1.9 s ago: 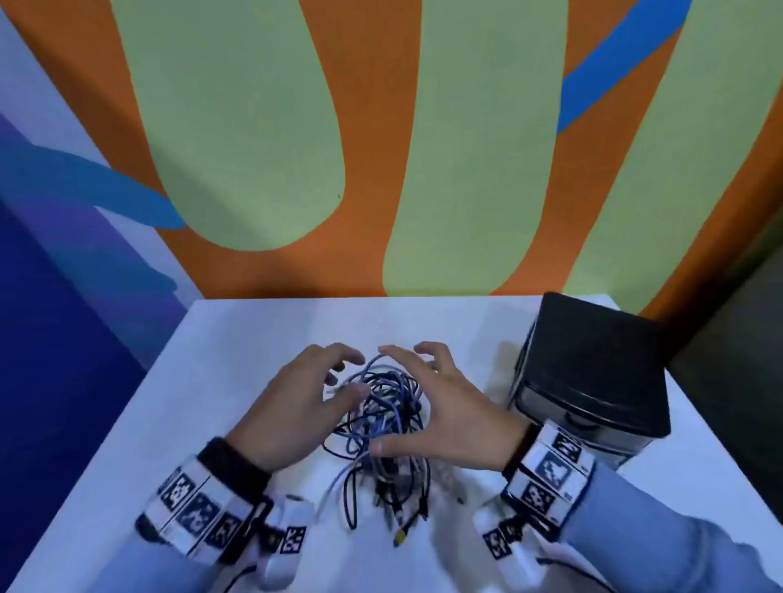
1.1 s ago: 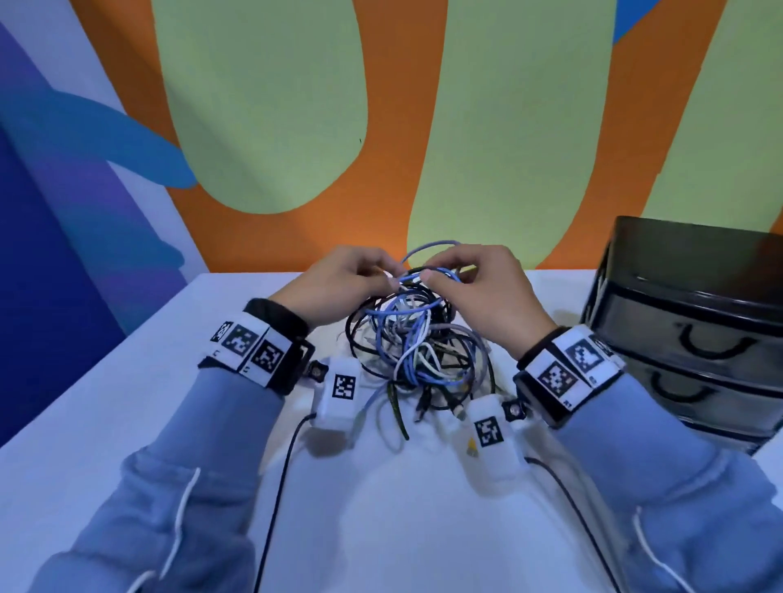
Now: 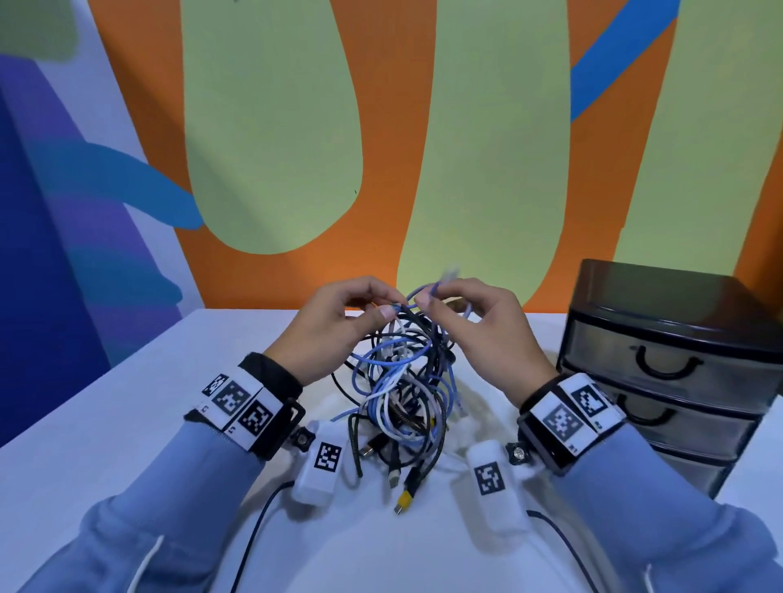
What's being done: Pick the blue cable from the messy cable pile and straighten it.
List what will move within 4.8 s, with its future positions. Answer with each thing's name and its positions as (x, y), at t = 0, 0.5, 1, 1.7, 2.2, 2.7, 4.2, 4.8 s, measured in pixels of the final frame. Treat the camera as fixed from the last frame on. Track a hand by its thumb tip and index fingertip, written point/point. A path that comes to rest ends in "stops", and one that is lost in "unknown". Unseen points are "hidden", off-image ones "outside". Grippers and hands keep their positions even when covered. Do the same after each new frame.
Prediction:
blue network cable: (394, 352) (404, 353) (402, 360) (373, 341) (372, 368) (378, 363) (389, 387) (395, 389)
tangled pile of black, white and gray cables: (404, 385) (404, 389) (407, 394) (382, 363) (388, 376) (392, 385) (393, 399) (395, 394)
left hand: (392, 308)/(401, 306) (388, 315)/(392, 310) (396, 313)/(389, 314) (312, 248)/(321, 256) (353, 292)/(359, 259) (353, 300)/(354, 290) (384, 315)/(391, 298) (393, 321)/(399, 308)
right hand: (421, 298)/(420, 300) (441, 286)/(431, 298) (415, 311)/(436, 272) (500, 246)/(413, 310) (421, 309)/(405, 318) (444, 307)/(434, 291) (423, 328)/(404, 330) (432, 320)/(412, 314)

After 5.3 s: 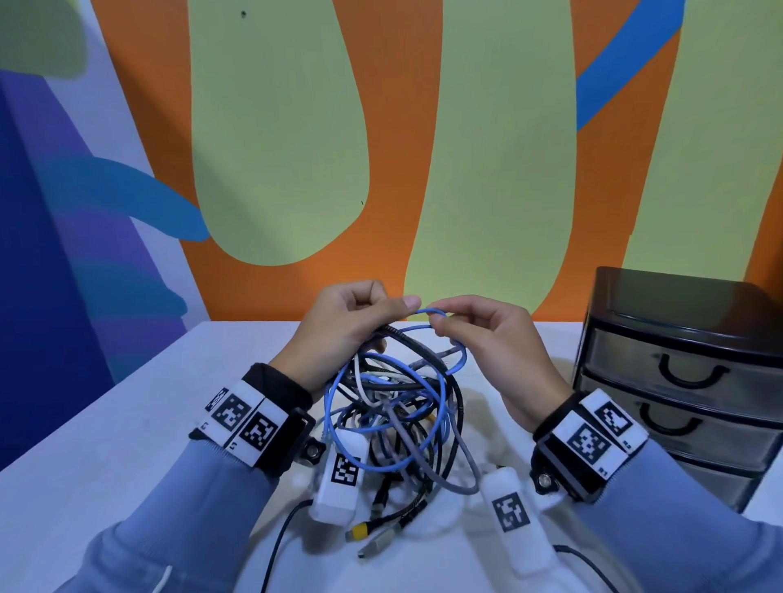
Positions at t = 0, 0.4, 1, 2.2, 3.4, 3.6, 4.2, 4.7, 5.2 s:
blue network cable: (391, 401) (385, 394) (398, 374) (414, 370) (408, 382) (419, 375) (403, 295) (417, 315) (405, 320)
tangled pile of black, white and gray cables: (401, 416) (395, 410) (398, 392) (411, 395) (407, 401) (405, 400) (398, 348) (417, 363) (418, 366)
left hand: (417, 298)/(383, 321) (391, 322)/(392, 328) (376, 274)/(384, 270) (352, 269)/(372, 264) (444, 318)/(419, 328) (432, 334)/(417, 325) (335, 234)/(336, 238) (376, 250)/(383, 259) (314, 223)/(329, 233)
right hand: (434, 316)/(431, 311) (441, 305)/(434, 304) (439, 311)/(438, 302) (455, 293)/(434, 287) (440, 314)/(421, 296) (435, 314)/(420, 293) (476, 313)/(448, 285) (475, 292)/(473, 291) (471, 314)/(464, 287)

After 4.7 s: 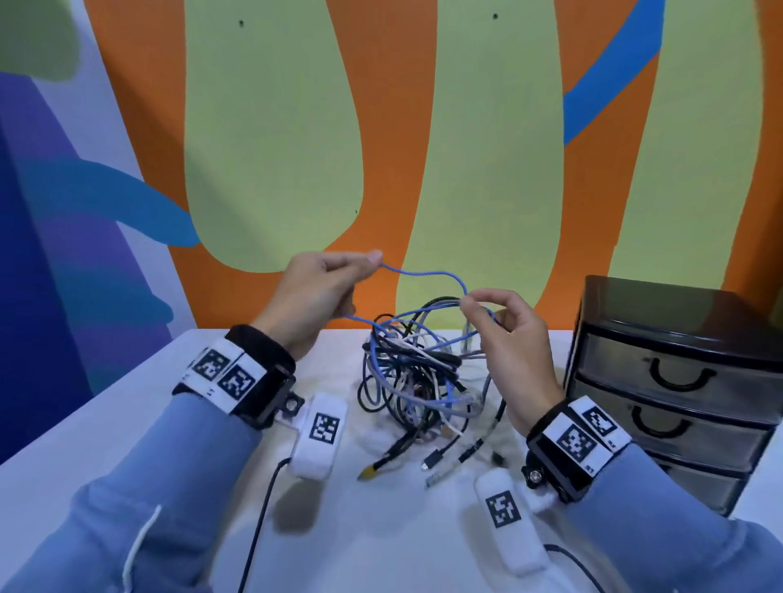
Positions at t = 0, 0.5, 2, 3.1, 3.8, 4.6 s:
blue network cable: (414, 320) (402, 325) (394, 342) (442, 323) (443, 303) (425, 330)
tangled pile of black, white and gray cables: (414, 369) (415, 372) (399, 372) (449, 349) (459, 342) (469, 332)
left hand: (373, 256)/(380, 265) (313, 228)/(328, 238) (371, 252)/(364, 270) (425, 373)/(393, 344) (308, 229)/(307, 269) (318, 241)/(275, 292)
right hand: (471, 298)/(469, 298) (467, 320)/(460, 294) (405, 385)/(406, 365) (456, 323)/(454, 320) (496, 322)/(496, 326) (514, 310)/(512, 306)

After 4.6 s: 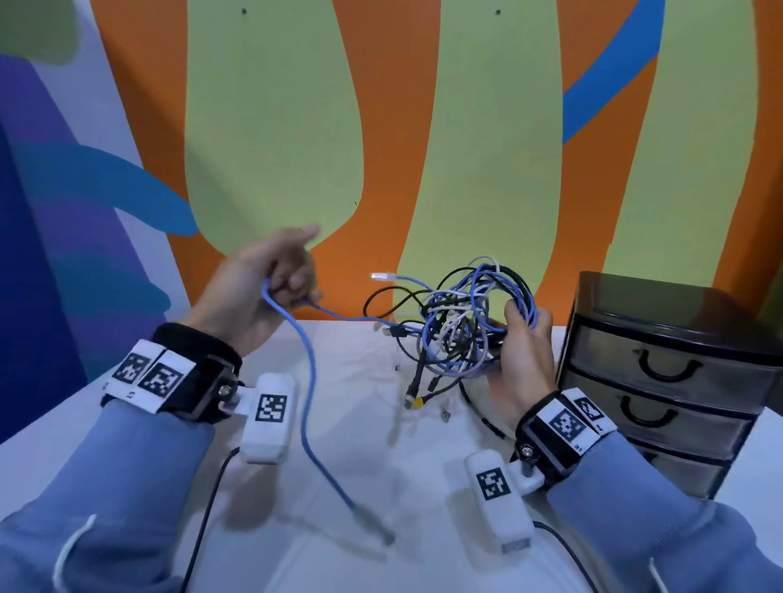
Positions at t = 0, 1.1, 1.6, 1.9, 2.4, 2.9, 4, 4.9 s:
blue network cable: (422, 320) (424, 319) (393, 385) (395, 389) (365, 278) (366, 361) (382, 379) (333, 249)
tangled pile of black, white and gray cables: (465, 324) (418, 329) (403, 389) (395, 398) (400, 384) (402, 385) (388, 403) (417, 348)
left hand: (320, 229)/(276, 279) (373, 292)/(372, 291) (369, 263)/(369, 269) (383, 261)/(383, 268) (274, 182)/(279, 195) (289, 278)/(304, 263) (368, 248)/(368, 270) (238, 194)/(251, 218)
right hand: (510, 303)/(508, 299) (502, 273)/(447, 287) (446, 295)/(443, 282) (393, 340)/(397, 300) (421, 348)/(410, 338) (443, 351)/(408, 360) (390, 327)/(385, 299) (440, 300)/(449, 325)

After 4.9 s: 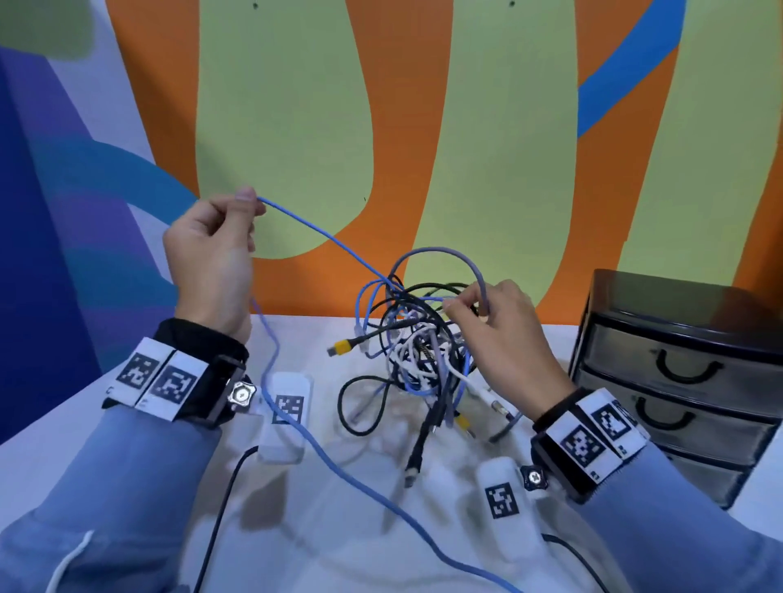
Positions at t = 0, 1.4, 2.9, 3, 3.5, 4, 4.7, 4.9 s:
blue network cable: (343, 245) (413, 457) (387, 352) (382, 348) (405, 461) (373, 576) (395, 352) (412, 355)
tangled pile of black, white and gray cables: (426, 345) (432, 378) (421, 422) (418, 425) (433, 461) (457, 472) (456, 437) (456, 434)
left hand: (247, 188)/(261, 213) (425, 329)/(407, 342) (316, 334)/(360, 286) (340, 347)/(371, 293) (406, 396)/(404, 400) (414, 397)/(417, 386) (339, 293)/(335, 309) (369, 318)/(402, 296)
right hand: (449, 297)/(459, 322) (441, 298)/(437, 281) (412, 364)/(405, 374) (406, 370)/(395, 377) (408, 434)/(396, 410) (437, 419)/(409, 419) (433, 433)/(413, 389) (437, 456)/(441, 425)

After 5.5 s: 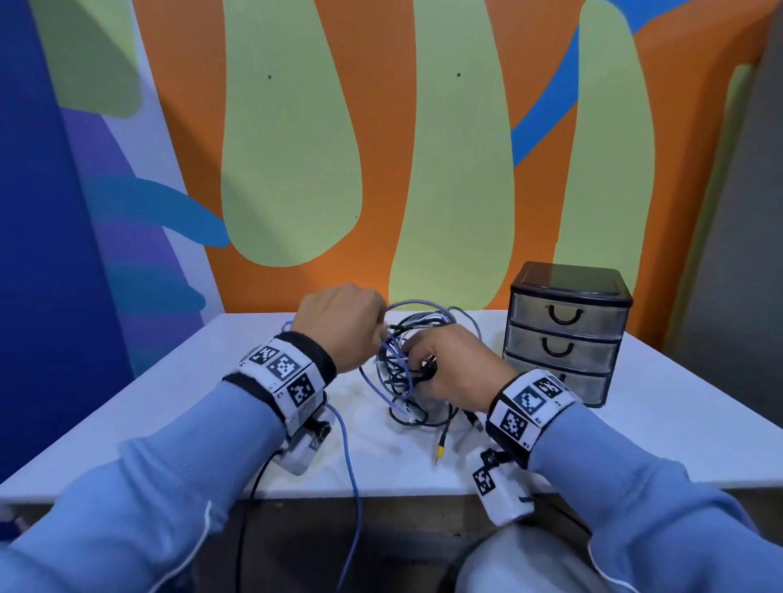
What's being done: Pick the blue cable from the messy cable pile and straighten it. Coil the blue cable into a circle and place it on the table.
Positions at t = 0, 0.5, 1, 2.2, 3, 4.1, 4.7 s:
blue network cable: (373, 385) (322, 269) (387, 319) (391, 294) (379, 344) (408, 347) (411, 356)
tangled pile of black, white and gray cables: (416, 367) (421, 363) (414, 410) stops
left hand: (386, 319)/(376, 321) (361, 253)/(353, 268) (400, 328)/(404, 326) (367, 322)/(371, 337) (398, 350)/(382, 378) (400, 341)/(372, 357) (383, 371)/(402, 392)
right hand: (423, 389)/(421, 384) (433, 358)/(415, 341) (397, 275)/(387, 337) (410, 290)/(367, 308) (405, 304)/(382, 317) (402, 324)/(370, 330) (406, 311)/(370, 304)

